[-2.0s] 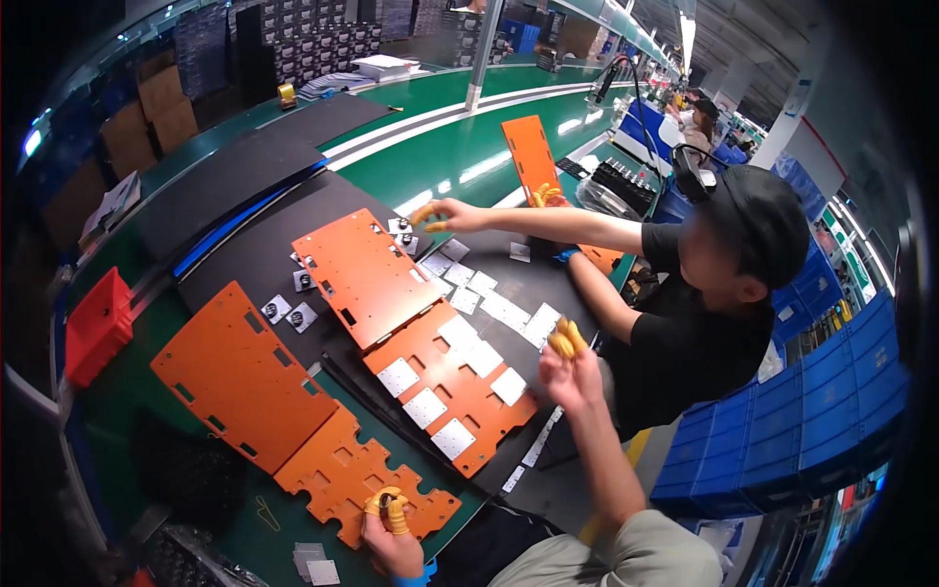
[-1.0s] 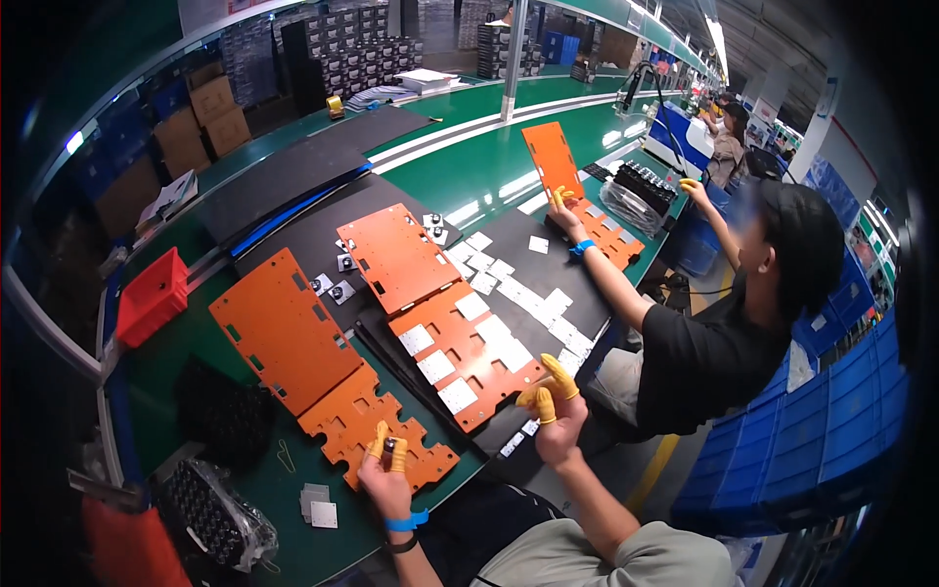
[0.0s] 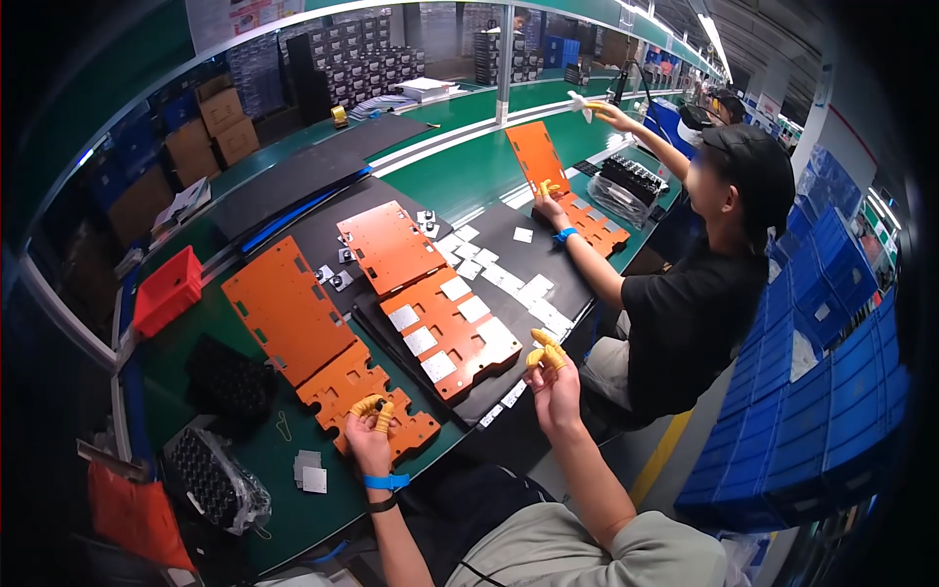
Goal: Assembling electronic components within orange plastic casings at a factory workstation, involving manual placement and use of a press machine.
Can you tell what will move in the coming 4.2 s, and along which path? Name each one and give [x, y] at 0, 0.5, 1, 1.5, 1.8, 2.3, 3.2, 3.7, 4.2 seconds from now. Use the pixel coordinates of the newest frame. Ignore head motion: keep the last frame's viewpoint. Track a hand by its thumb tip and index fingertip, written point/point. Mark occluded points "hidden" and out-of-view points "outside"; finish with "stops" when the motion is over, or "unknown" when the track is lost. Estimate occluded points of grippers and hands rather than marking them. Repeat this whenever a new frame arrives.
small round black lens: [377, 406] [381, 405] [387, 420] [395, 439] [402, 454] [403, 456] [386, 446] [371, 486] [386, 486]
white wiping cloth: [581, 104] [553, 298] [302, 449] [274, 473] [315, 455] [348, 428] [344, 433] [344, 434] [420, 413]
left hand: [386, 406]/[376, 398] [388, 406]/[382, 398] [383, 453]/[376, 433] [370, 467]/[372, 445] [412, 464]/[390, 444] [412, 467]/[392, 444] [393, 457]/[380, 434] [374, 505]/[360, 470] [396, 515]/[353, 469]
right hand: [549, 348]/[535, 332] [562, 262]/[556, 258] [386, 434]/[380, 426] [389, 464]/[379, 448] [400, 433]/[393, 424] [415, 418]/[407, 407] [407, 423]/[402, 408] [411, 418]/[409, 409] [468, 376]/[467, 373]

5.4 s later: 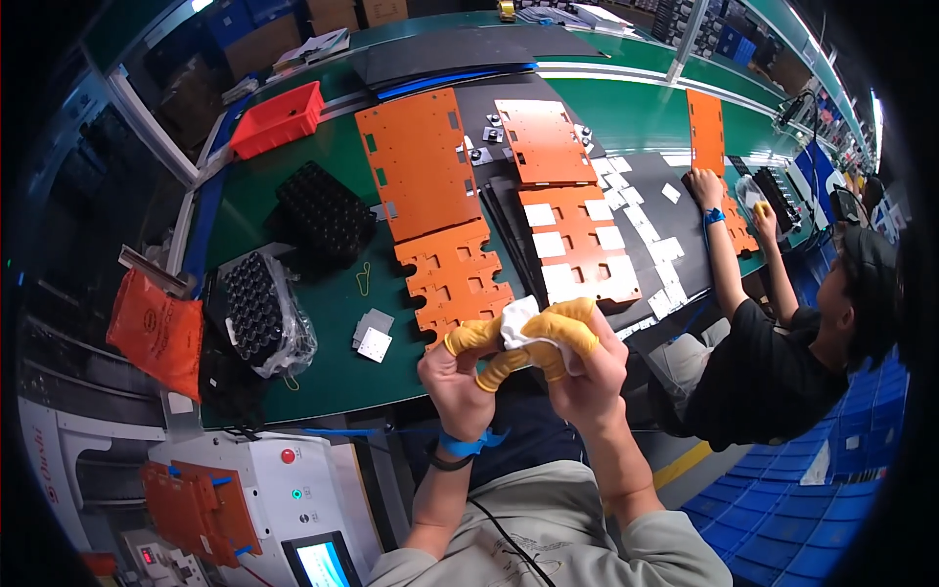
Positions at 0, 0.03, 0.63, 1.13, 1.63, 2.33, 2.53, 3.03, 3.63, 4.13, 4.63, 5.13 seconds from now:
small round black lens: hidden hidden hidden hidden [472, 353] [479, 353] [486, 352] [496, 332] [504, 313] [493, 314] [475, 291] [482, 260]
white wiping cloth: [522, 323] [522, 324] [505, 341] [491, 348] [577, 300] [597, 299] [597, 296] [493, 349] [596, 274] [672, 202] stops
white square circuit board: [540, 214] [540, 214] [540, 214] [540, 214] [540, 214] [540, 214] [540, 214] [540, 214] [540, 214] [540, 214] [540, 214] [524, 230]
left hand: [515, 355]/[494, 324] [515, 349]/[495, 319] [511, 358]/[489, 324] [476, 348]/[481, 328] [489, 377]/[457, 337] [498, 380]/[462, 336] [504, 375]/[467, 332] [492, 379]/[459, 338] [503, 324]/[503, 302] [498, 315]/[502, 303] [469, 292]/[474, 281] [485, 261]/[484, 251]
right hand: [529, 346]/[533, 325] [531, 341]/[536, 322] [519, 350]/[520, 323] [506, 349]/[498, 326] [599, 280]/[580, 270] [619, 280]/[603, 268] [617, 283]/[600, 268] [506, 377]/[502, 339] [608, 263]/[612, 248] [677, 188]/[691, 180] [602, 179]/[619, 176] [533, 211]/[537, 214]

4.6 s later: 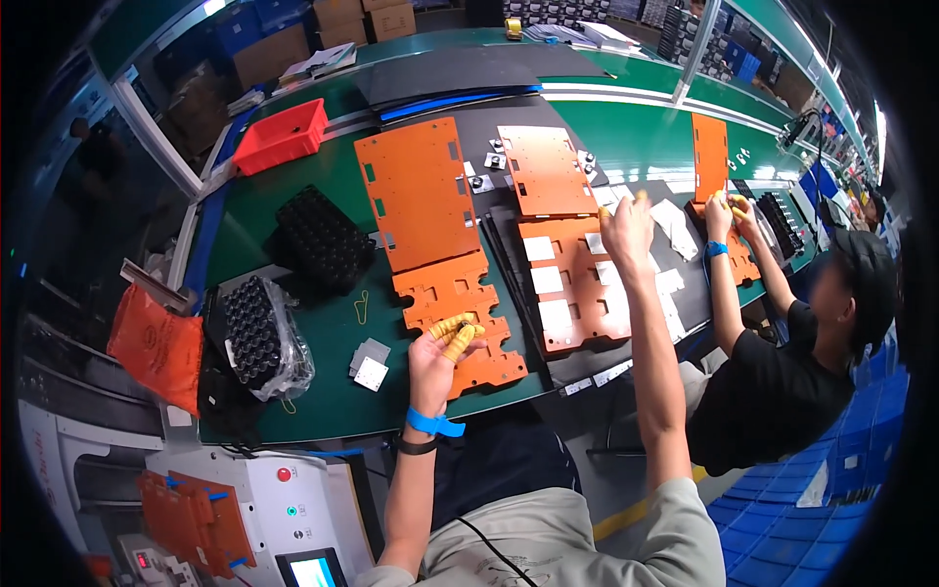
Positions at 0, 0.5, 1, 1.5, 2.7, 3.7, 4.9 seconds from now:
small round black lens: [469, 327] [478, 296] [462, 307] [443, 324] [472, 383] [461, 365] [472, 391]
white square circuit board: [538, 248] [521, 265] [498, 287] [477, 322] [469, 370] [451, 380] [460, 402]
left hand: [464, 328]/[469, 317] [480, 298]/[480, 287] [460, 321]/[459, 291] [442, 337]/[435, 311] [459, 391]/[468, 372] [466, 401]/[431, 354] [479, 418]/[447, 390]
right hand: [602, 211]/[620, 208] [531, 243]/[535, 246] [517, 282]/[508, 285] [495, 316]/[487, 303] [484, 389]/[469, 369] [467, 376]/[470, 357] [470, 408]/[479, 383]

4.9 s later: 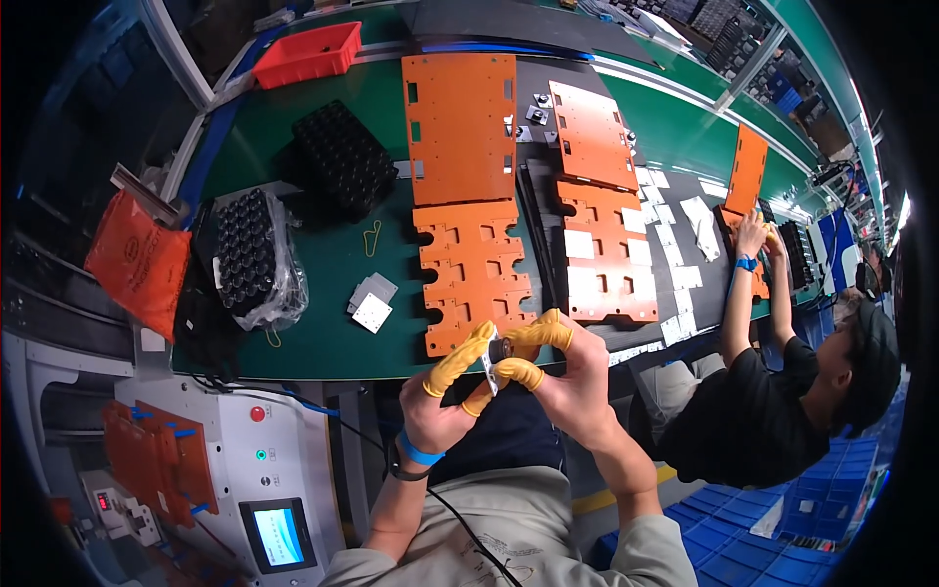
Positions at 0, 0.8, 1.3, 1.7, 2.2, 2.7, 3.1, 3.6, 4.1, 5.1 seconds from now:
orange hinged jig loaded with white boards: [599, 197] [599, 197] [599, 197] [599, 197] [599, 197] [588, 199] [609, 241] [605, 246] [617, 235] [160, 515]
small round black lens: [500, 349] [529, 310] hidden hidden hidden hidden hidden hidden hidden hidden
white square circuit board: [489, 361] [527, 317] [562, 262] [547, 205] [567, 214] [579, 211] [579, 211] hidden hidden hidden
left hand: [498, 381]/[472, 344] [521, 330]/[509, 298] [541, 269]/[532, 264] [532, 201]/[522, 210] [554, 210]/[545, 221] [565, 207]/[540, 214] [570, 348]/[555, 309] [573, 320]/[559, 305] [598, 292]/[573, 269] outside
right hand: [498, 369]/[513, 342] [533, 328]/[539, 303] [562, 282]/[557, 272] [602, 271]/[596, 260] [621, 279]/[617, 264] [612, 128]/[613, 142] [664, 191]/[670, 181] [641, 353]/[631, 350] [654, 270]/[644, 256] [194, 539]/[179, 515]

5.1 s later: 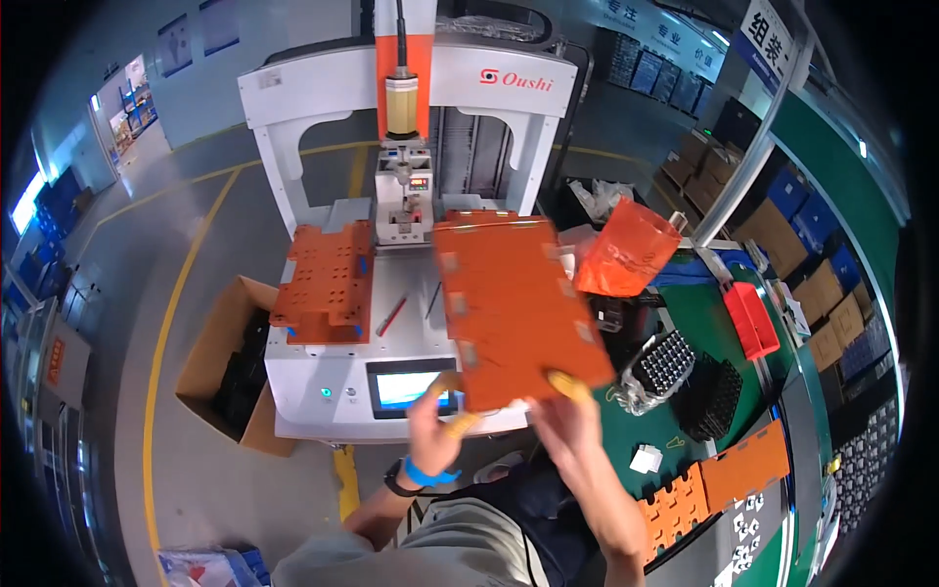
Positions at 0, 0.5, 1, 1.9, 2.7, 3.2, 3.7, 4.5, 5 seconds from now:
orange hinged jig loaded with white boards: [516, 311] [325, 283] [319, 266] [330, 258] stops
left hand: [481, 408]/[463, 386] [333, 334]/[288, 334] [322, 312]/[297, 298] [318, 308]/[279, 298] [362, 395]/[335, 387] [357, 389]/[329, 387] [364, 389]/[338, 386] [645, 484]/[663, 464] [658, 462]/[658, 447]
right hand: [556, 375]/[549, 350] [336, 311]/[335, 305] [318, 293]/[306, 296] [357, 333]/[342, 323] [565, 361]/[548, 348] [562, 384]/[547, 373] [525, 365]/[509, 356] [668, 554]/[672, 547] [641, 545]/[643, 536]

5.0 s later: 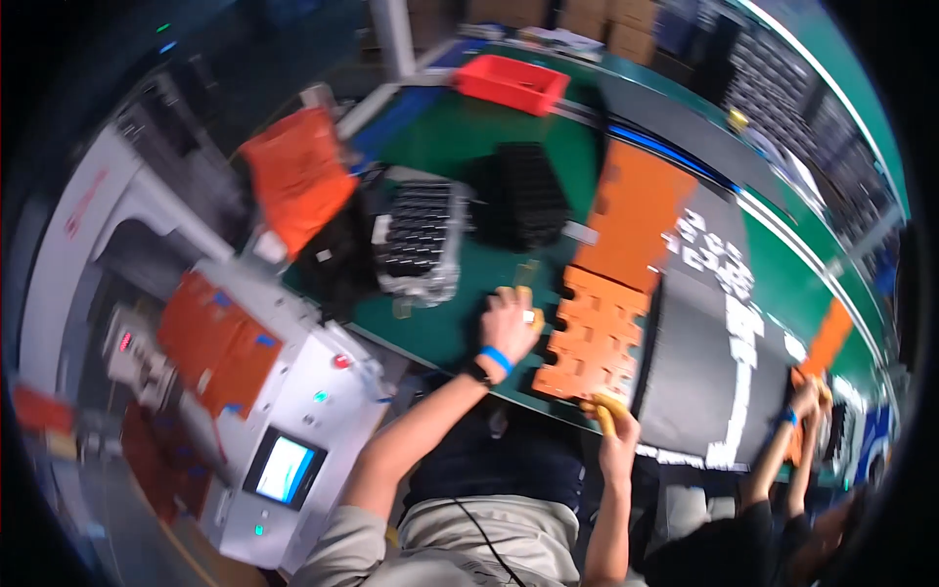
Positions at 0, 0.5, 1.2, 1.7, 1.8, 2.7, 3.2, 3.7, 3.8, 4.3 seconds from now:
small stack of white square circuit boards: [527, 316] [515, 316] [495, 316] [506, 329] [509, 329] [451, 338] [439, 343] [451, 346] [453, 350] [471, 354]
small round black lens: hidden hidden hidden hidden hidden hidden [440, 291] [458, 325] [460, 326] [483, 340]
left hand: [537, 309]/[521, 298] [510, 273]/[515, 291] [481, 286]/[508, 299] [494, 310]/[516, 306] [496, 312]/[516, 311] [437, 320]/[459, 315] [420, 333]/[441, 320] [440, 341]/[455, 319] [444, 341]/[461, 321] [466, 346]/[480, 330]
right hand: [600, 409]/[594, 397] [558, 350]/[562, 327] [490, 338]/[493, 302] [508, 328]/[518, 293] [504, 328]/[518, 291] [458, 288]/[466, 264] [448, 303]/[449, 286] [468, 337]/[462, 317] [474, 339]/[468, 317] [500, 361]/[506, 348]

